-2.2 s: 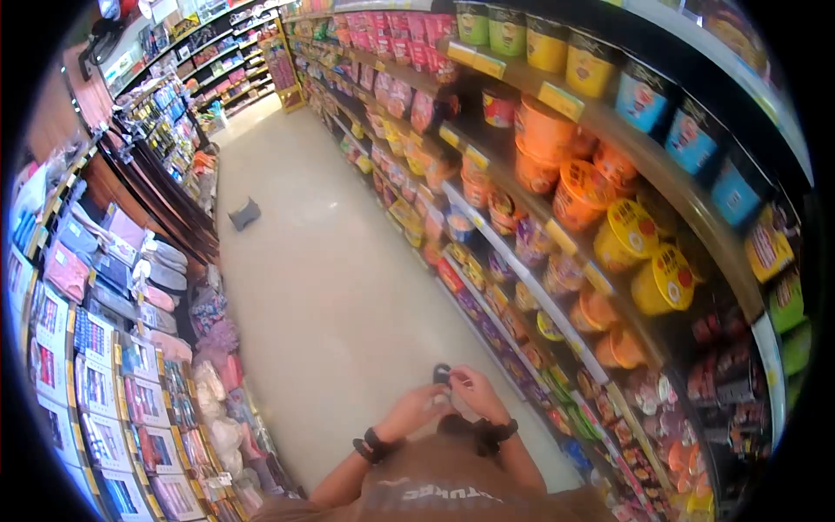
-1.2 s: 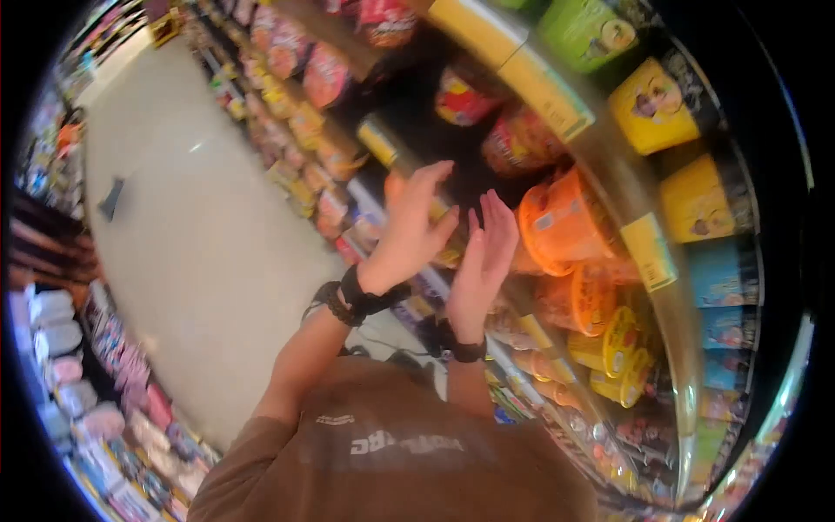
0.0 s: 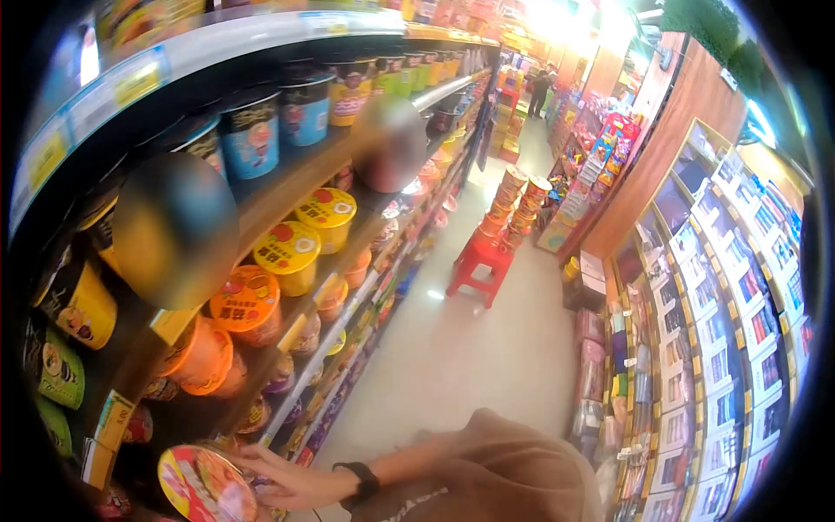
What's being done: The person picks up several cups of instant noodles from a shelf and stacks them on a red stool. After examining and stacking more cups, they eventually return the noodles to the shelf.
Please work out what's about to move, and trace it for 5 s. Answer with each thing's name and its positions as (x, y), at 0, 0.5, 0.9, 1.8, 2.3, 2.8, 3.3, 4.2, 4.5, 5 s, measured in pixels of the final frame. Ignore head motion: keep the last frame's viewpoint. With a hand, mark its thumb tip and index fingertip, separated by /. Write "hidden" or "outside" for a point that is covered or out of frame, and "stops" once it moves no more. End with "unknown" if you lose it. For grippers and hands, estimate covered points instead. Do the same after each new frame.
red instant noodle cup: (209, 485) (417, 389) (494, 315) (503, 209) (525, 188) (532, 165) (524, 159) stops
left hand: (254, 488)/(196, 512) (425, 413)/(382, 409) (499, 348)/(468, 314) (507, 222)/(487, 203) (524, 199)/(516, 179) (529, 176)/(521, 157) (524, 168)/(513, 153) (500, 188)/(494, 181) (516, 198)/(510, 194) (516, 253)/(507, 251)
right hand: (265, 498)/(230, 451) (459, 391)/(451, 371) (514, 330)/(512, 324) (520, 227)/(523, 224) (535, 204)/(538, 202) (539, 175)/(545, 169) (532, 168)/(535, 162) (526, 178)/(522, 179) (522, 185)/(518, 185) (509, 243)/(504, 245)

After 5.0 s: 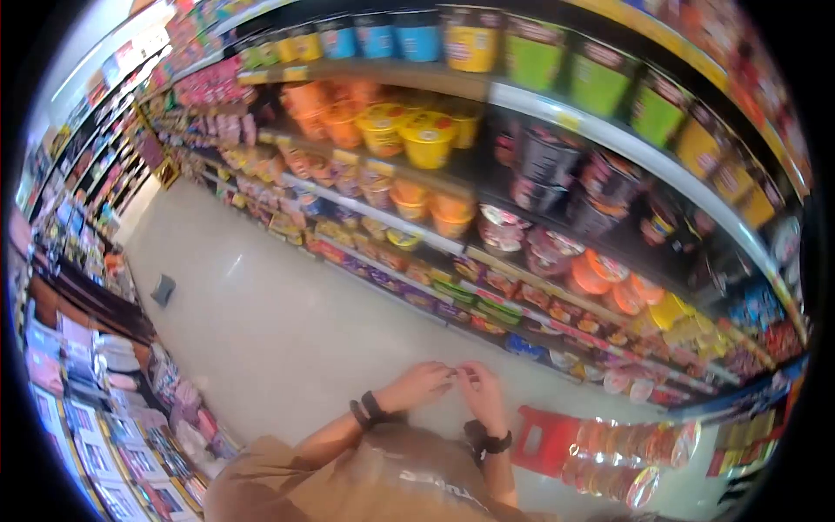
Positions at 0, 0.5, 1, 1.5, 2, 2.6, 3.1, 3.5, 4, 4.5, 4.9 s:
red instant noodle cup: hidden (294, 102) (294, 102) (294, 102) (294, 102) (282, 104) (271, 107) (261, 109) (253, 166) (267, 264) (310, 366)
left hand: (448, 388)/(453, 374) (293, 345)/(290, 330) (255, 261)/(254, 250) (258, 179)/(257, 168) (266, 119)/(263, 110) (300, 119)/(304, 110) (268, 106)/(267, 95) (247, 127)/(246, 114) (243, 186)/(250, 162) (247, 269)/(263, 238) (286, 344)/(315, 333)
right hand: (461, 373)/(460, 367) (288, 321)/(287, 318) (259, 232)/(258, 227) (261, 159)/(263, 149) (275, 117)/(287, 109) (282, 106)/(300, 102) (269, 106)/(285, 98) (259, 133)/(273, 120) (252, 188)/(261, 177) (262, 297)/(268, 300) (290, 388)/(299, 394)

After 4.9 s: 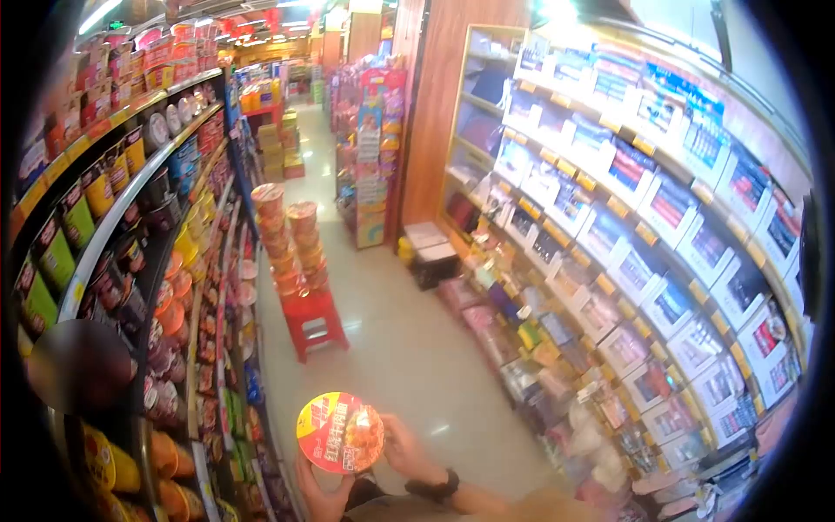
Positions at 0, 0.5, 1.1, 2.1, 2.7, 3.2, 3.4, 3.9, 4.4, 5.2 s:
red instant noodle cup: (339, 433) (352, 315) (316, 228) (302, 194) stops
left hand: (350, 471)/(306, 444) (332, 341)/(315, 312) (307, 246)/(294, 221) (304, 202)/(293, 191) (306, 247)/(300, 238) (331, 314)/(324, 307) (321, 348)/(312, 343) (306, 512)/(293, 515) outside unknown
right hand: (379, 437)/(373, 425) (378, 340)/(383, 326) (333, 238)/(335, 229) (317, 198)/(318, 198) (327, 211)/(331, 206) (334, 279)/(332, 281) (309, 299)/(308, 303) (222, 502)/(224, 505) unknown

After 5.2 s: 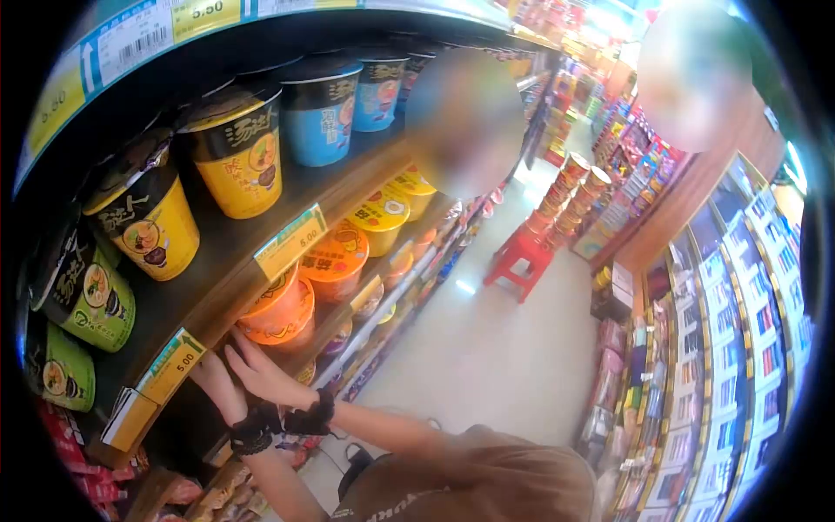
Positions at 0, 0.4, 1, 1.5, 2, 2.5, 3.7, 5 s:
red instant noodle cup: (205, 349) (201, 356) (254, 438) (499, 336) (609, 279) (620, 253) (588, 171) (588, 150)
left hand: (197, 338)/(190, 333) (193, 362)/(174, 353) (253, 435)/(227, 429) (472, 355)/(453, 340) (582, 283)/(581, 274) (605, 247)/(604, 246) (576, 163)/(574, 161) (569, 140)/(571, 138)
right hand: (228, 353)/(227, 318) (216, 356)/(215, 318) (307, 463)/(281, 414) (535, 352)/(540, 312) (629, 291)/(630, 282) (632, 267)/(631, 262) (598, 181)/(597, 178) (610, 161)/(612, 161)

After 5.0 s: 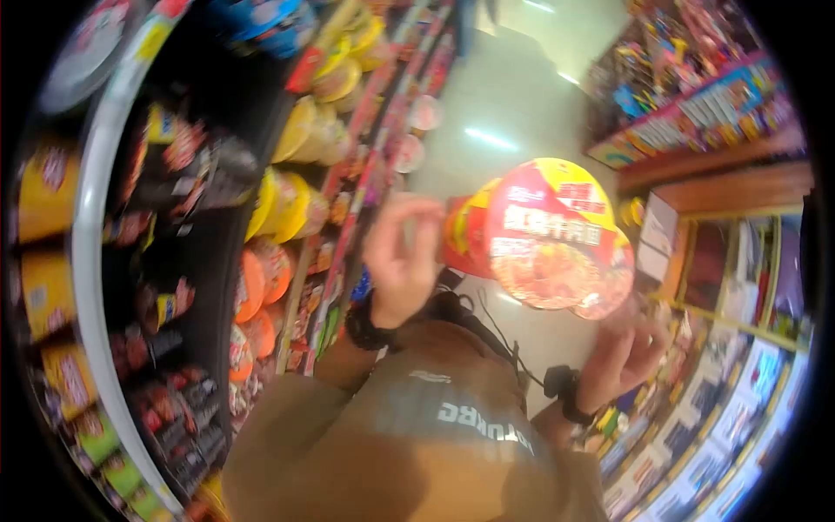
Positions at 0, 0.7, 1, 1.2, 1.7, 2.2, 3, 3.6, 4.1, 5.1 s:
left hand: (425, 218)/(431, 210) (465, 415)/(460, 398) (464, 471)/(456, 455) (414, 478)/(407, 464) outside outside outside (402, 511)/(403, 507) (414, 510)/(420, 507) (409, 485)/(412, 478)
right hand: (627, 329)/(641, 322) (509, 381)/(508, 379) (431, 426)/(427, 423) (388, 423)/(385, 420) (397, 457)/(389, 451) outside outside (369, 513)/(369, 508) outside/(427, 518) (463, 516)/(466, 512)

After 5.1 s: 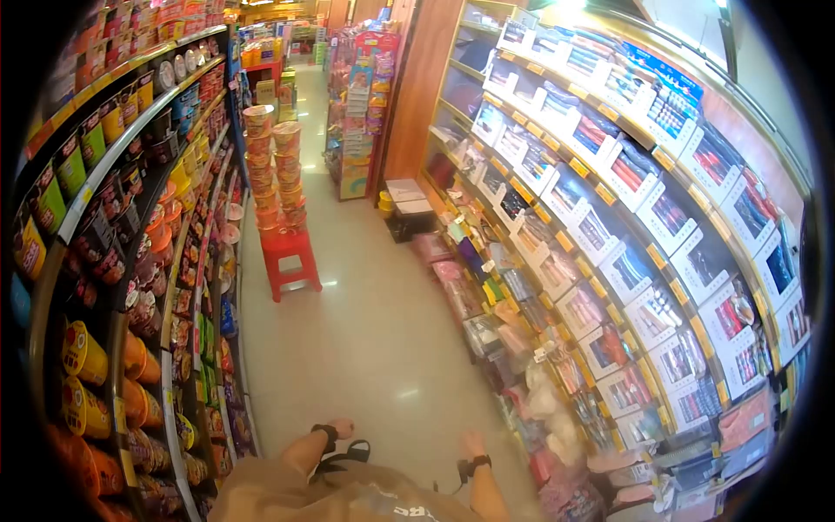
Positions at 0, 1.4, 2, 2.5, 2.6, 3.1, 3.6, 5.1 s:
red instant noodle cup: (258, 121) (258, 121) (258, 121) (258, 121) (258, 121) (258, 121) (258, 121) (235, 233)
left hand: (352, 432)/(353, 428) (435, 182)/(419, 194) (320, 165)/(311, 165) (265, 96)/(258, 98) (257, 92)/(251, 97) (247, 124)/(247, 125) (248, 115)/(236, 113) (248, 188)/(212, 220)
right hand: (462, 435)/(462, 434) (435, 264)/(456, 268) (316, 83)/(326, 93) (311, 167)/(319, 174) (310, 167)/(318, 174) (283, 159)/(291, 164) (286, 101)/(283, 100) (220, 210)/(217, 234)

